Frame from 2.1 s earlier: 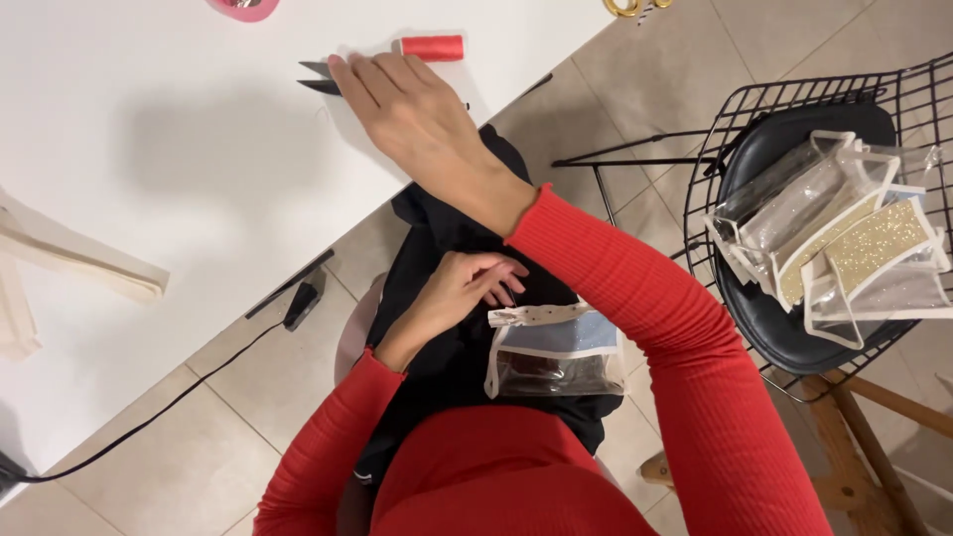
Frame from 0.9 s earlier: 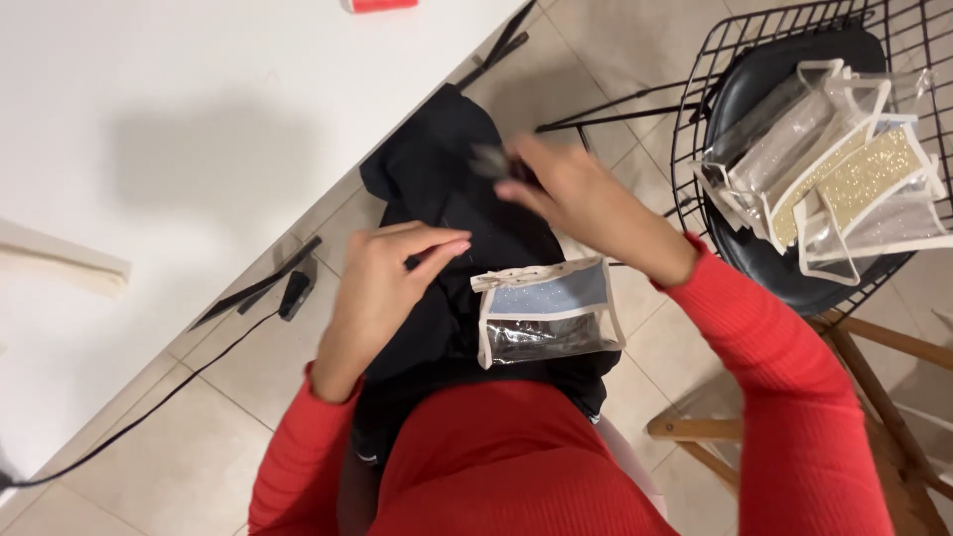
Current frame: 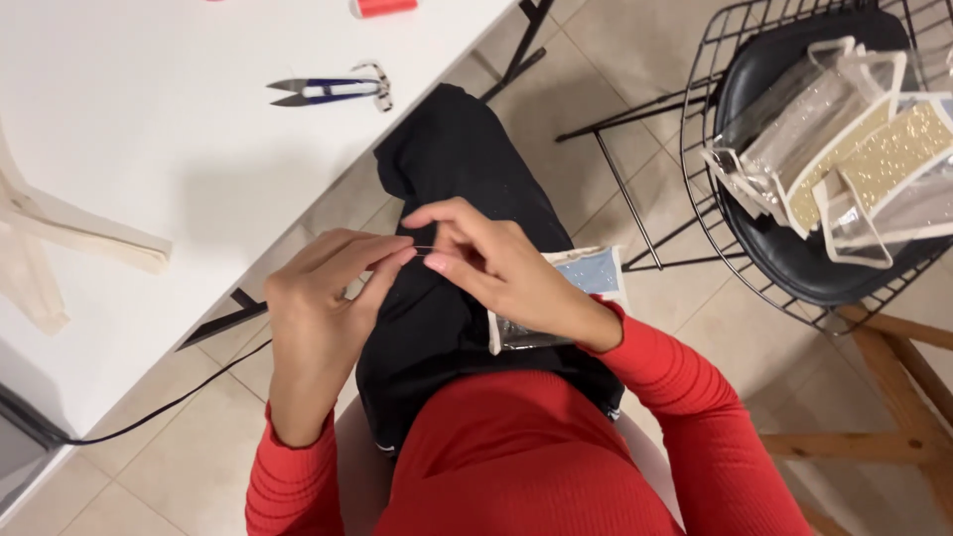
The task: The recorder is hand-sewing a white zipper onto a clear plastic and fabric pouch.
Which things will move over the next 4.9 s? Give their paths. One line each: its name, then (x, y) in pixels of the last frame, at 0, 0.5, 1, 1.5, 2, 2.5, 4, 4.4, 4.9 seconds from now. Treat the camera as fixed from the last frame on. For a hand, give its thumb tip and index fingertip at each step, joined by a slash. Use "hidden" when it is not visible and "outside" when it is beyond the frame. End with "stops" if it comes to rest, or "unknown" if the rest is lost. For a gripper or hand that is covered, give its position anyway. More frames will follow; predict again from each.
sewing needle with red thread: (420, 249) (460, 253) (493, 264) (497, 278) (493, 284) (498, 284) (508, 289) (522, 302) hidden
left hand: (409, 251)/(407, 240) (421, 251)/(425, 247) (425, 276)/(429, 277) (480, 279)/(483, 285) (477, 275)/(483, 279) (482, 268)/(485, 272) (500, 274)/(491, 294) (518, 300)/(511, 318) (482, 349)/(484, 362)
right hand: (429, 254)/(410, 225) (514, 266)/(516, 273) (562, 250)/(560, 245) (612, 281)/(621, 278) (498, 285)/(501, 281) (510, 285)/(513, 289) (511, 293)/(508, 293) (530, 283)/(523, 282) (582, 348)/(566, 334)

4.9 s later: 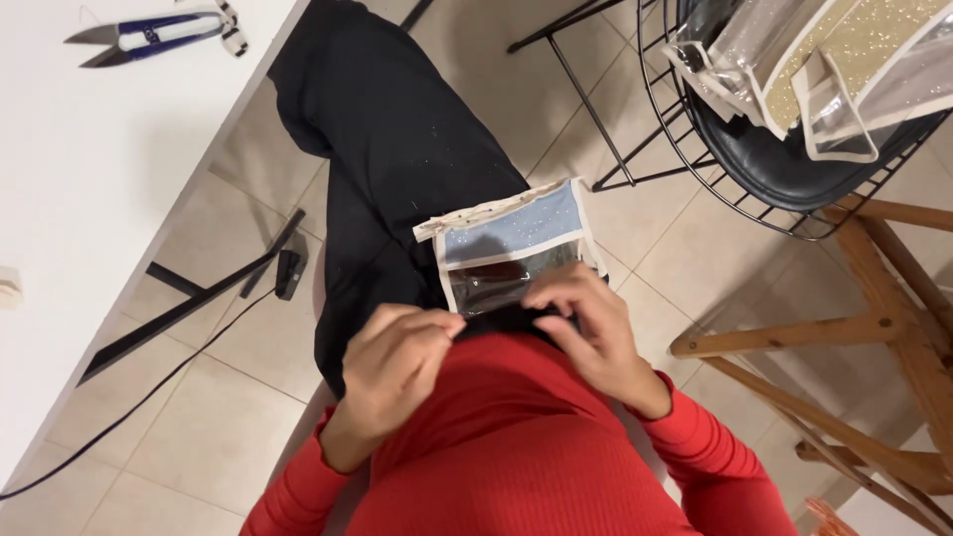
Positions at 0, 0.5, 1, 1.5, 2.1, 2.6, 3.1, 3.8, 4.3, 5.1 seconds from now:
clear and blue pouch with white zipper: (514, 250) (530, 260) (510, 251) (469, 293) (459, 295) (436, 291) (425, 310) (417, 311) (418, 316) (424, 310)
sewing needle with red thread: hidden hidden hidden hidden hidden hidden (525, 330) (511, 351) (510, 361) (511, 359)
left hand: (444, 326)/(447, 341) (471, 254)/(466, 226) (511, 387)/(486, 299) (444, 319)/(445, 292) (395, 347)/(458, 310) (512, 345)/(517, 336) (503, 365)/(511, 367) (497, 363)/(507, 367) (500, 364)/(507, 368) (503, 343)/(510, 343)
right hand: (551, 313)/(534, 298) (651, 217)/(636, 218) (504, 262)/(536, 283) (512, 316)/(508, 303) (534, 314)/(536, 311) (521, 345)/(519, 337) (549, 321)/(533, 323) (522, 346)/(511, 350) (522, 348)/(512, 354) (534, 333)/(519, 329)

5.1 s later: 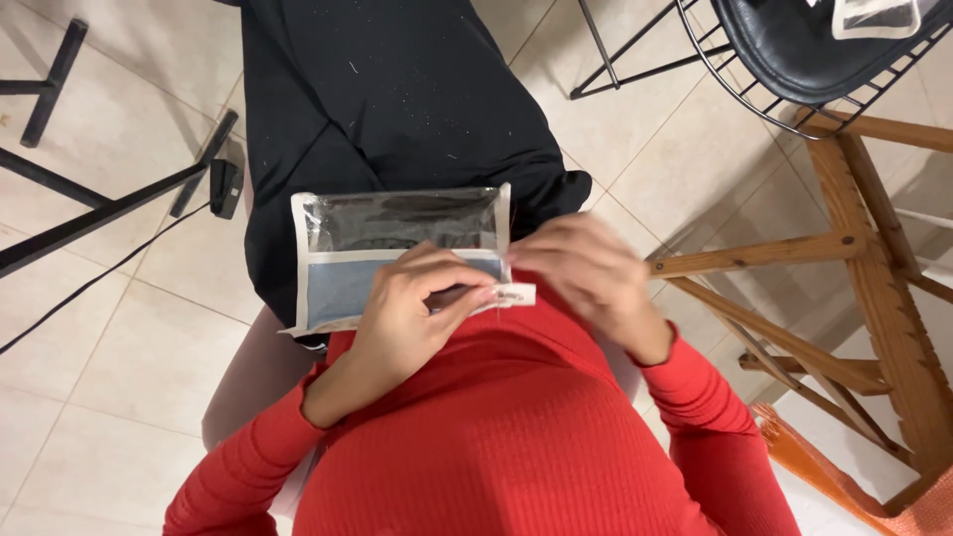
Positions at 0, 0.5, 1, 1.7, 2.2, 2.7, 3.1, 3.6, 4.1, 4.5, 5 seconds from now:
clear and blue pouch with white zipper: (401, 256) (412, 254) (410, 254) (412, 248) stops
sewing needle with red thread: (502, 310) (522, 300) (590, 346) (530, 304) (526, 303) (523, 306) (522, 304) (552, 209) (565, 277) (563, 278) (560, 306)
left hand: (490, 288)/(497, 288) (504, 267)/(512, 269) (508, 276)/(512, 278) (508, 284)/(509, 289) (513, 292)/(510, 302) (514, 293)/(510, 301) (509, 292)/(509, 292) (509, 289)/(505, 289) stops
right hand: (531, 279)/(511, 274) (554, 358)/(534, 345) (617, 384)/(617, 377) (532, 318)/(536, 321) (531, 314)/(536, 320) (525, 325)/(535, 315) (510, 285)/(516, 278) (561, 182)/(552, 190) (578, 299)/(552, 288) (572, 298)/(551, 286) (573, 291)/(549, 291)

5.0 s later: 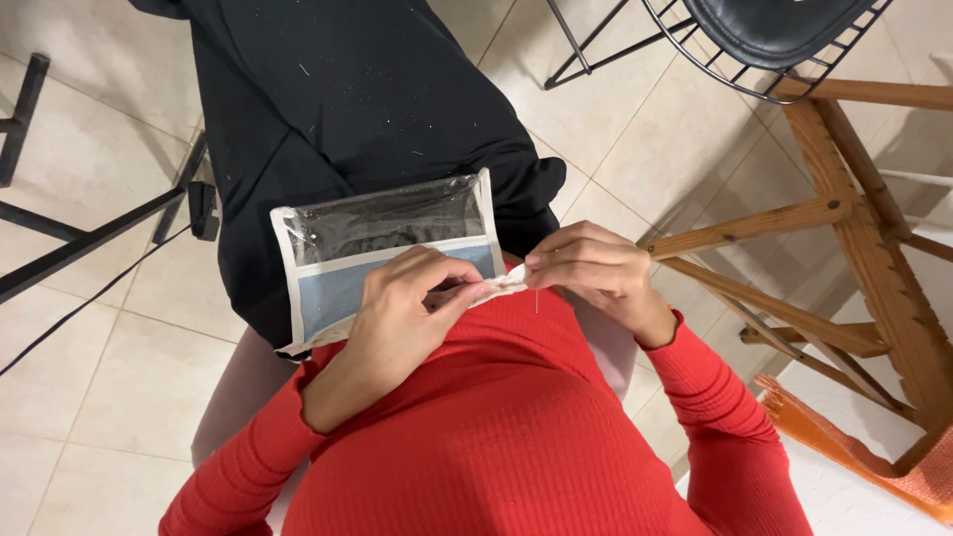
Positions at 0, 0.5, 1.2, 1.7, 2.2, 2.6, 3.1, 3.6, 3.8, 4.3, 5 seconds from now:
sewing needle with red thread: (536, 298) (503, 238) (508, 249) (516, 256) (510, 247) (509, 256) (496, 260) (477, 266) (494, 250) (468, 239) (473, 275)
left hand: (484, 282)/(480, 282) (479, 286)/(480, 287) (477, 287)/(479, 281) (477, 286)/(478, 282) (475, 286)/(476, 281) (475, 285)/(476, 281) (473, 284)/(493, 281) (472, 286)/(484, 282) (469, 283)/(479, 280) (470, 295)/(477, 290) (468, 294)/(478, 290)
right hand: (547, 281)/(525, 283) (517, 243)/(523, 245) (516, 249)/(514, 249) (529, 249)/(516, 251) (558, 263)/(518, 249) (549, 268)/(516, 265) (509, 252)/(510, 263) (478, 255)/(474, 254) (508, 230)/(491, 229) (484, 227)/(476, 231) (488, 263)/(479, 269)

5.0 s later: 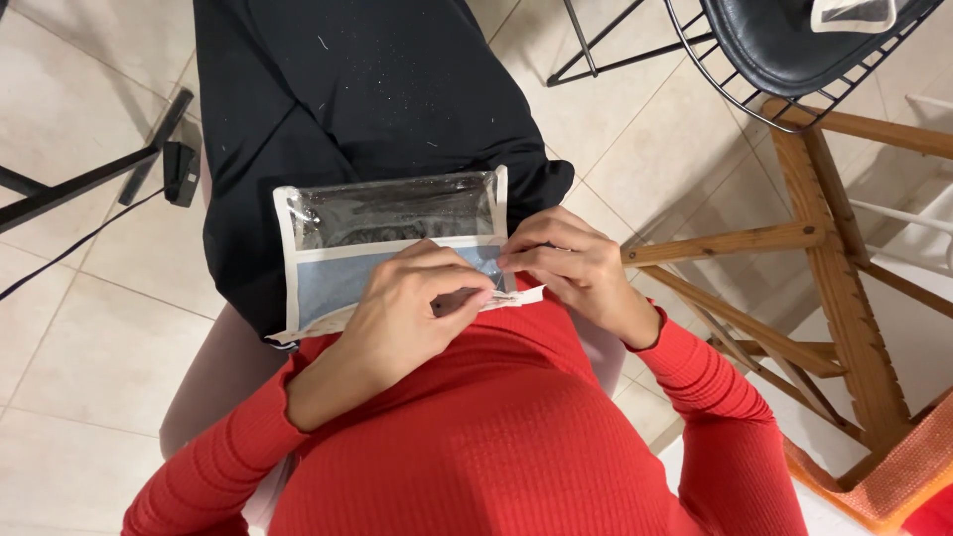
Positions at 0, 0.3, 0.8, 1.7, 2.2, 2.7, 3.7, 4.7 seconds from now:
clear and blue pouch with white zipper: (393, 250) (397, 249) (410, 241) (417, 234) (414, 233) (422, 237) (416, 230) (411, 232)
sewing needle with red thread: (500, 277) (497, 282) (503, 290) (512, 301) (510, 289) (520, 284) (537, 219) (496, 266)
left hand: (484, 294)/(495, 291) (483, 284)/(496, 286) (490, 264)/(495, 266) (491, 275)/(500, 275) (494, 275)/(504, 276) (503, 290)/(513, 292) (491, 282)/(495, 282) (484, 279)/(496, 279)
right hand: (520, 268)/(504, 272) (523, 282)/(498, 277) (513, 292)/(505, 274) (512, 323)/(517, 321) (508, 309)/(512, 311) (521, 311)/(523, 309) (576, 173)/(567, 175) (514, 261)/(502, 267)

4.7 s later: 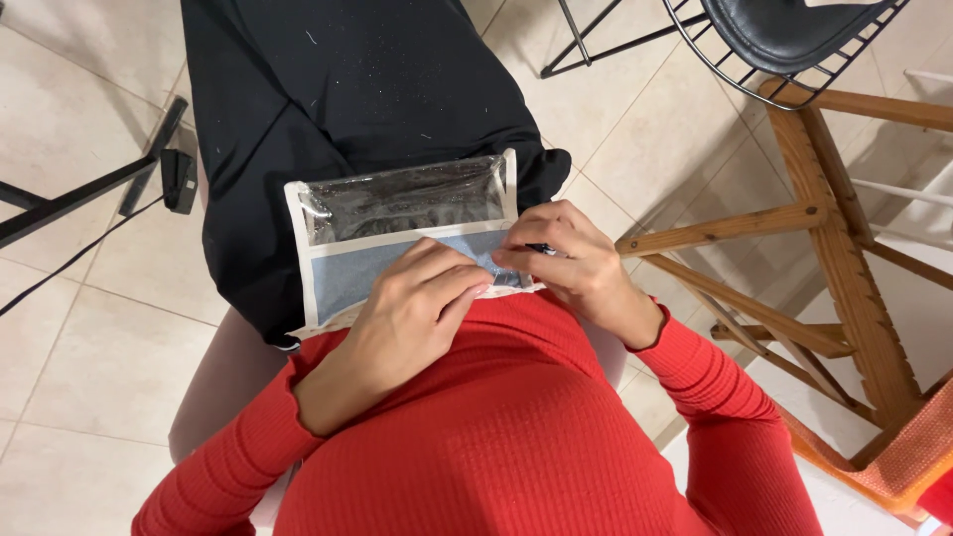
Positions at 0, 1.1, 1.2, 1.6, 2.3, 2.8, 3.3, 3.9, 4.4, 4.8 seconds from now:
clear and blue pouch with white zipper: (407, 238) (424, 229) (424, 230) (420, 228) (426, 229) stops
sewing needle with red thread: (493, 268) (559, 394) (546, 367) (508, 289) (517, 280) (505, 278) (479, 228) (498, 240) (485, 259) (487, 259)
left hand: (483, 282)/(494, 281) (493, 254)/(500, 257) (489, 258)/(496, 255) (479, 269)/(486, 270) (488, 271)/(490, 273) (493, 281)/(495, 278) (483, 277)/(486, 275) stops
right hand: (510, 263)/(500, 268) (558, 390)/(543, 394) (538, 347)/(530, 348) (512, 297)/(518, 295) (521, 295)/(528, 295) (514, 277)/(525, 274) (490, 226)/(489, 222) (510, 211)/(509, 210) (508, 262)/(488, 264) (513, 252)/(496, 260)

